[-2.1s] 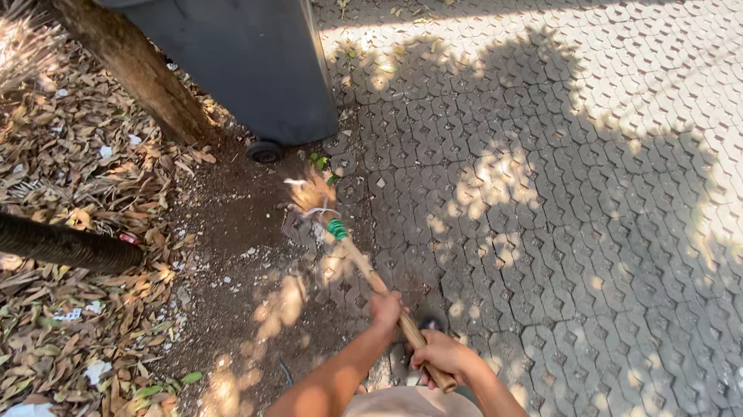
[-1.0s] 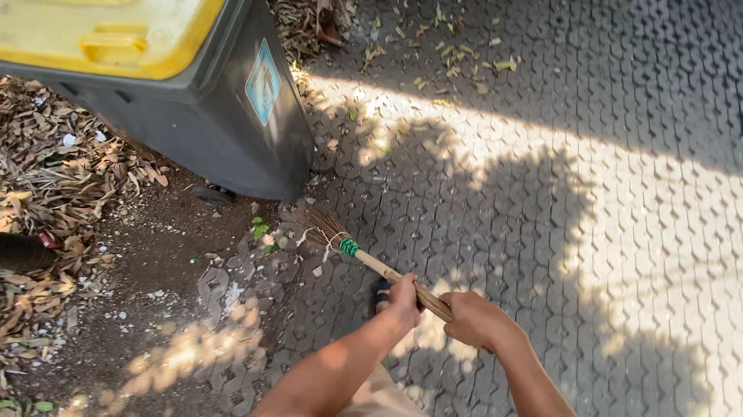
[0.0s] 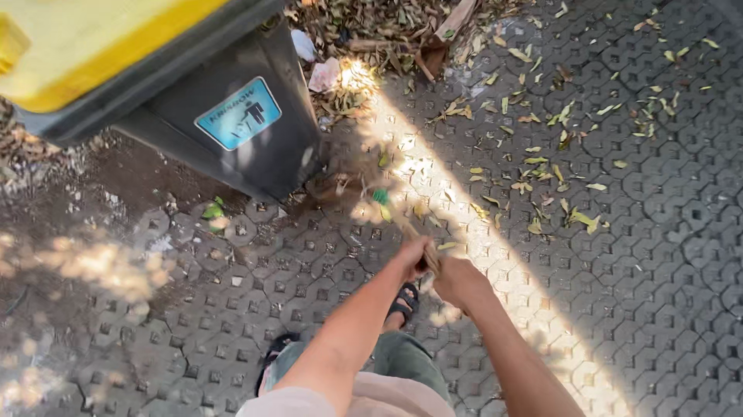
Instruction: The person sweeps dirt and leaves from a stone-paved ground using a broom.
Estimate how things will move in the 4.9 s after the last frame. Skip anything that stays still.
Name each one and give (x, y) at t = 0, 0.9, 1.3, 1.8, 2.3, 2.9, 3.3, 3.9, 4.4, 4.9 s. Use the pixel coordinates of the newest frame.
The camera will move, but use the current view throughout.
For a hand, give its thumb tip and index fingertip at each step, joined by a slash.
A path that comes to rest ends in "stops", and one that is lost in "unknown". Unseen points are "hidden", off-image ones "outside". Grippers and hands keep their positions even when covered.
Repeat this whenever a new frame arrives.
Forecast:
stick broom with wooden handle and green collar: (395, 215) (442, 201) (448, 168) (473, 238) (415, 315) (388, 271) (345, 224) (489, 270) (575, 313) (580, 264)
left hand: (431, 237)/(432, 247) (484, 234)/(484, 241) (490, 218)/(492, 228) (491, 296)/(482, 299) (403, 344)/(396, 343) (358, 302)/(357, 306) (344, 264)/(342, 268) (471, 328)/(471, 333) (565, 357)/(556, 369) (552, 322)/(541, 330)
right hand: (440, 281)/(437, 270) (507, 266)/(500, 250) (514, 276)/(518, 244) (481, 339)/(479, 322) (370, 357)/(369, 359) (305, 330)/(305, 331) (311, 307)/(314, 306) (479, 392)/(487, 363) (548, 359)/(538, 360) (557, 355)/(557, 340)

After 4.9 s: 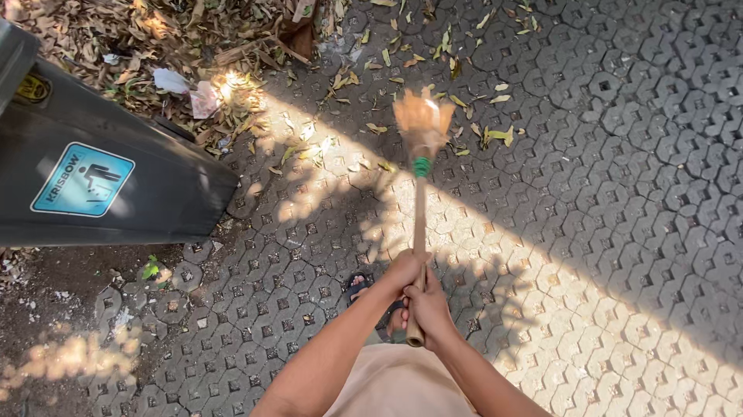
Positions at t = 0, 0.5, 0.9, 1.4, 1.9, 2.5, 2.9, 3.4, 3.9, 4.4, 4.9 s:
stick broom with wooden handle and green collar: (420, 193) (333, 217) (354, 164) (569, 185) (504, 148) (442, 158) (439, 120) (387, 157) (443, 93) (555, 105) (488, 56)
left hand: (425, 255)/(423, 265) (350, 255)/(345, 263) (386, 236)/(386, 245) (506, 239)/(503, 248) (529, 219)/(524, 230) (449, 208)/(440, 218) (457, 183)/(453, 187) (400, 194)/(398, 202) (471, 158)/(469, 158) (503, 151)/(499, 158) (510, 118)/(504, 124)
right hand: (405, 289)/(409, 273) (327, 278)/(328, 276) (383, 276)/(392, 242) (534, 237)/(533, 231) (542, 250)/(540, 224) (454, 226)/(450, 220) (459, 213)/(458, 194) (399, 211)/(400, 212) (481, 191)/(476, 174) (546, 159)/(546, 159) (532, 124)/(525, 111)

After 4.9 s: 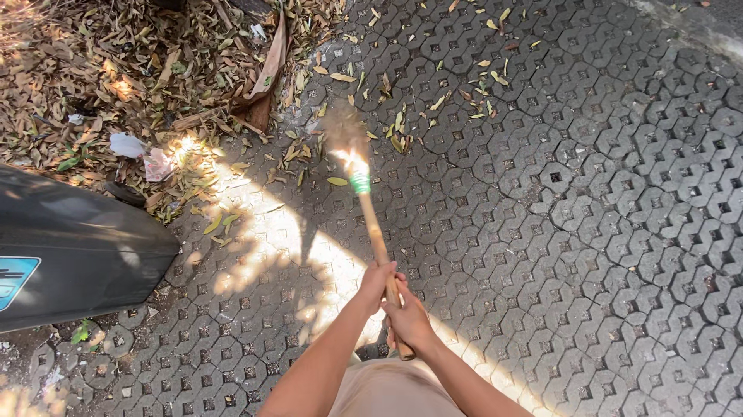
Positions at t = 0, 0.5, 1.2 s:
stick broom with wooden handle and green collar: (367, 207) (438, 202) (357, 166)
left hand: (394, 264)/(390, 267) (399, 247)/(402, 251) (373, 211)/(371, 216)
right hand: (384, 302)/(390, 277) (414, 249)/(414, 246) (335, 245)/(351, 224)

